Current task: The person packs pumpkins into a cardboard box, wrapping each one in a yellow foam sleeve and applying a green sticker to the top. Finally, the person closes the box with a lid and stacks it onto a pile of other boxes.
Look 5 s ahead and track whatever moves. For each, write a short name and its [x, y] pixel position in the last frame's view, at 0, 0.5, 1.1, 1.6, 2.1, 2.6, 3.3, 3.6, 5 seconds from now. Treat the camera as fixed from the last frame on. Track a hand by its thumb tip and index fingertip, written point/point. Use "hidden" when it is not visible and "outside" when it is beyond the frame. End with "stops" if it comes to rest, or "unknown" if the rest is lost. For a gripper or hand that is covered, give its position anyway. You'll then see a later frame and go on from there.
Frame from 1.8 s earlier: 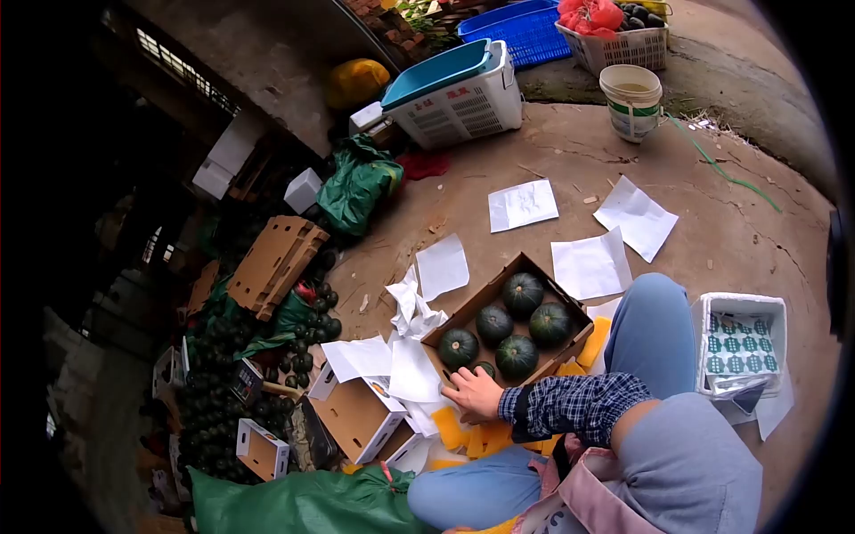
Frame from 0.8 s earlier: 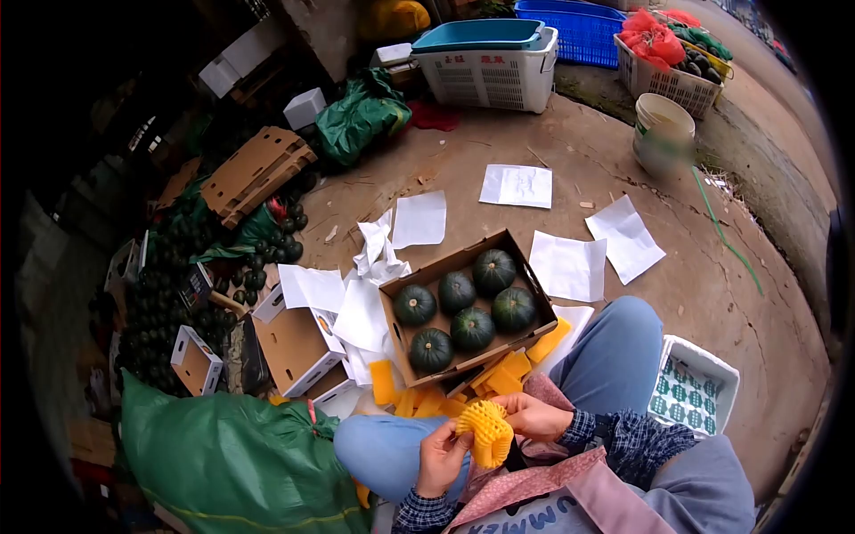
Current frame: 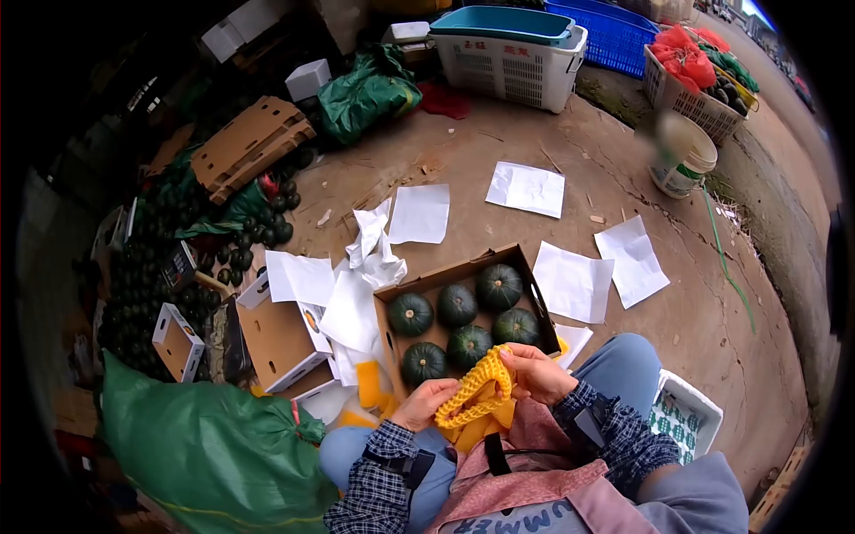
dark green pumpkin: [469, 346] [469, 346] [427, 363] [419, 361] [424, 359] [468, 348] stops
yellow foam sleeve: [481, 392] [451, 359] [429, 366] [419, 362] [423, 360] [469, 348] stops
yellow foam sleeve: hidden hidden hidden hidden hidden hidden [446, 432] [472, 431] [458, 445]
left hand: [453, 376]/[466, 386] [426, 335]/[418, 337] [396, 336]/[387, 336] [411, 379]/[402, 341] [420, 384]/[407, 338] [444, 361]/[447, 324] [434, 439]/[443, 447] [455, 438]/[458, 434] [446, 447]/[438, 444]
right hand: [505, 346]/[492, 356] [455, 337]/[455, 343] [447, 328]/[456, 329] [421, 379]/[430, 335] [431, 380]/[437, 330] [467, 347]/[484, 337] [468, 436]/[462, 431] [477, 450]/[475, 436] [460, 433]/[453, 425]

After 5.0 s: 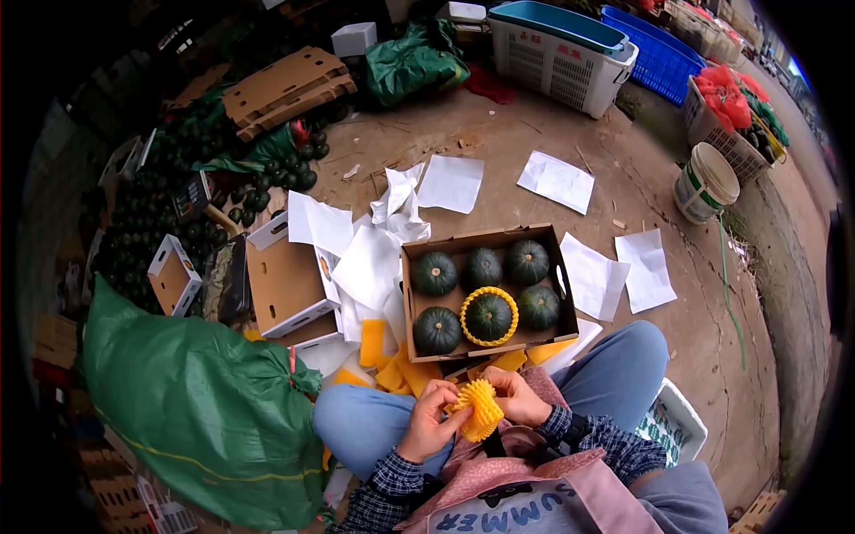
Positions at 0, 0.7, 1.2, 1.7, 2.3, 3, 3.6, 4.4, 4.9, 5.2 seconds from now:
dark green pumpkin: [434, 274] [434, 274] [485, 327] [488, 318] [496, 313] [494, 318] [442, 273] stops
yellow foam sleeve: [477, 409] [440, 286] [487, 316] [488, 320] [497, 313] [492, 316] [442, 276] stops
left hand: [466, 408]/[459, 403] [432, 260]/[427, 265] [464, 294]/[458, 298] [468, 284]/[469, 294] [493, 332]/[495, 289] [487, 341]/[488, 286] [430, 285]/[440, 243] [419, 297]/[407, 268] [425, 444]/[413, 423] [463, 421]/[446, 409]
right hand: [478, 397]/[472, 387] [463, 270]/[456, 276] [502, 297]/[506, 293] [516, 289]/[518, 294] [515, 327]/[517, 293] [510, 335]/[518, 292] [451, 291]/[465, 273] [446, 387]/[447, 378] [411, 391]/[427, 393] [447, 396]/[448, 396]

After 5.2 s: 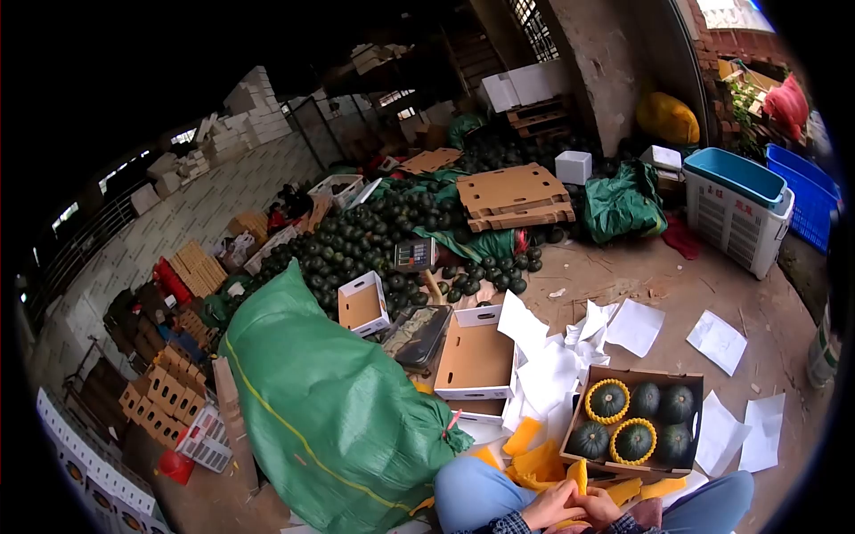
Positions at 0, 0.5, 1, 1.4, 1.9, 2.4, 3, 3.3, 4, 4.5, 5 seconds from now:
dark green pumpkin: [589, 439] [589, 439] [589, 439] [589, 439] [589, 439] [606, 441] [629, 441] [630, 434] stops
yellow foam sleeve: [577, 477] [602, 494] [601, 494] [602, 515] [597, 509] [589, 443] [634, 434] stops
left hand: [580, 506]/[572, 493] [598, 492]/[594, 495] [581, 491]/[592, 483] [599, 510]/[603, 499] [590, 466]/[602, 470] [593, 423]/[589, 422] [625, 412]/[621, 413] [619, 402]/[618, 409] [622, 422]/[636, 405] [625, 438]/[635, 408] [615, 447]/[628, 403]
right hand: [569, 492]/[568, 494] [587, 509]/[605, 492] [621, 493]/[617, 485] [607, 514]/[609, 488] [618, 506]/[601, 506] [603, 433]/[594, 431] [655, 421]/[657, 423] [657, 410]/[657, 414] [653, 438]/[659, 410] stops

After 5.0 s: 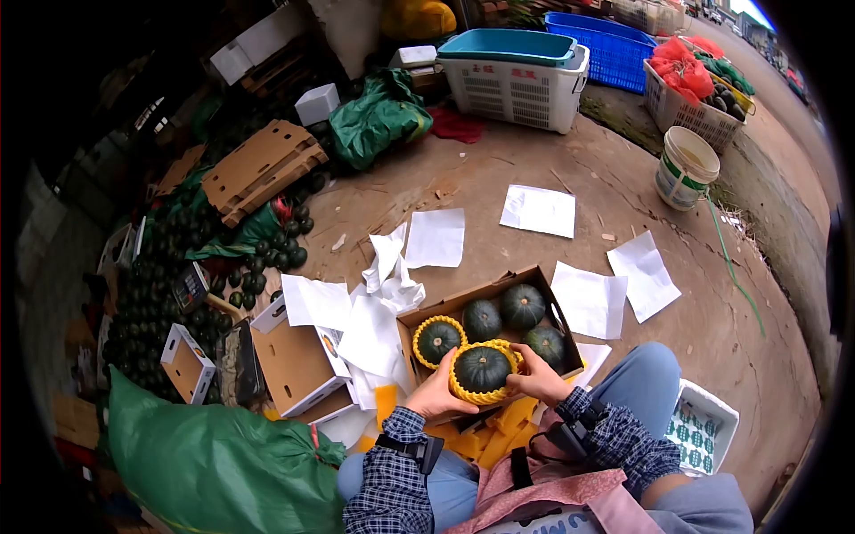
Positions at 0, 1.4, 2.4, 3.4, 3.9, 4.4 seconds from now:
dark green pumpkin: [482, 370] [442, 388] stops
dark green pumpkin: [481, 319] [475, 316] [476, 385] [476, 385] [476, 385] [490, 381]
yellow foam sleeve: [484, 372] [441, 389] stops
yellow foam sleeve: hidden hidden [486, 464] [514, 467] [507, 467] [490, 376]
left hand: [474, 402]/[460, 344] [475, 454]/[464, 446] [481, 465]/[474, 465] [500, 475]/[494, 466] [476, 456]/[490, 460] [466, 358]/[464, 363]
right hand: [507, 373]/[506, 340] [467, 343]/[460, 304] [488, 462]/[489, 449] [513, 459]/[508, 448] [537, 428]/[521, 436] [503, 350]/[510, 350]

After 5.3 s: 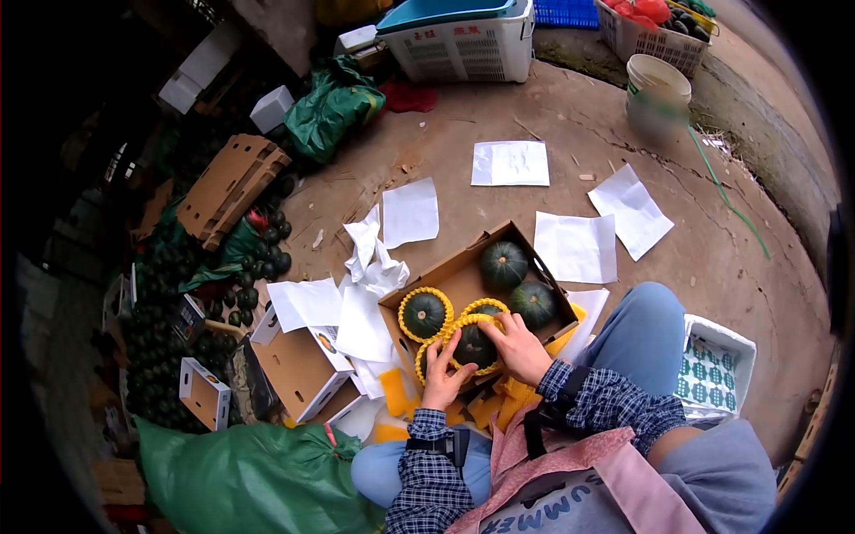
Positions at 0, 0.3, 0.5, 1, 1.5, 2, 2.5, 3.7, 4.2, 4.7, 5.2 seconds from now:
dark green pumpkin: [476, 343] [474, 345] [474, 344] [454, 277] [459, 296] [462, 288] stops
dark green pumpkin: [504, 264] [504, 264] [504, 264] [504, 264] [504, 264] [503, 268] [478, 349] [486, 343] stops
yellow foam sleeve: [476, 343] [474, 345] [475, 344] [446, 274] [456, 298] [464, 290] stops
yellow foam sleeve: hidden hidden hidden hidden hidden hidden hidden [520, 450] [528, 464] [501, 377] [484, 341]
left hand: [475, 361]/[456, 327] [480, 370]/[456, 324] [478, 368]/[449, 321] [448, 308]/[426, 284] [434, 311]/[415, 289] [430, 398]/[418, 397] [470, 432]/[463, 423] [504, 452]/[503, 434] [508, 478]/[513, 463] [478, 378]/[468, 377] [441, 322]/[445, 329]
right hand: [500, 346]/[483, 320] [502, 348]/[483, 318] [492, 346]/[485, 312] [452, 301]/[443, 252] [461, 318]/[442, 275] [511, 284]/[473, 260] [481, 384]/[450, 350] [535, 443]/[511, 434] [540, 447]/[532, 438] [525, 342]/[528, 345] [490, 294]/[497, 304]

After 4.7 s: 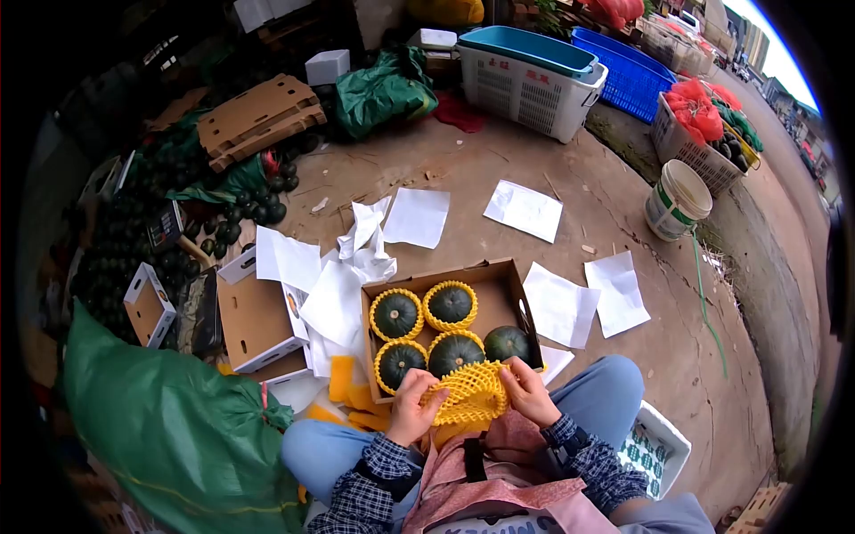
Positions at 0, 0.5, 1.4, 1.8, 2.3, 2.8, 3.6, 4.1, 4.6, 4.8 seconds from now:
dark green pumpkin: [456, 356] [455, 357] [502, 338] [517, 281] [489, 296] stops
dark green pumpkin: [506, 346] [506, 346] [506, 346] [506, 346] [506, 346] [501, 349] [432, 369] stops
yellow foam sleeve: [466, 394] [454, 358] [497, 334] [508, 278] [486, 297] [493, 303] stops
yellow foam sleeve: hidden hidden hidden hidden hidden hidden [484, 423] [473, 421] [475, 452] [471, 449]
left hand: [447, 387]/[436, 383] [421, 325]/[421, 334] [492, 389]/[473, 318] [466, 318]/[471, 292] [461, 312]/[458, 283] [457, 436]/[458, 425] [477, 436]/[484, 430] [461, 437]/[452, 417] [452, 444]/[457, 422] [461, 444]/[456, 438]
right hand: [499, 368]/[499, 373] [475, 317]/[478, 328] [489, 352]/[519, 302] [500, 304]/[523, 252] [478, 322]/[477, 274] [493, 365]/[490, 323] [484, 446]/[504, 429] [480, 437]/[490, 425] [494, 441]/[475, 427] [469, 444]/[459, 420]

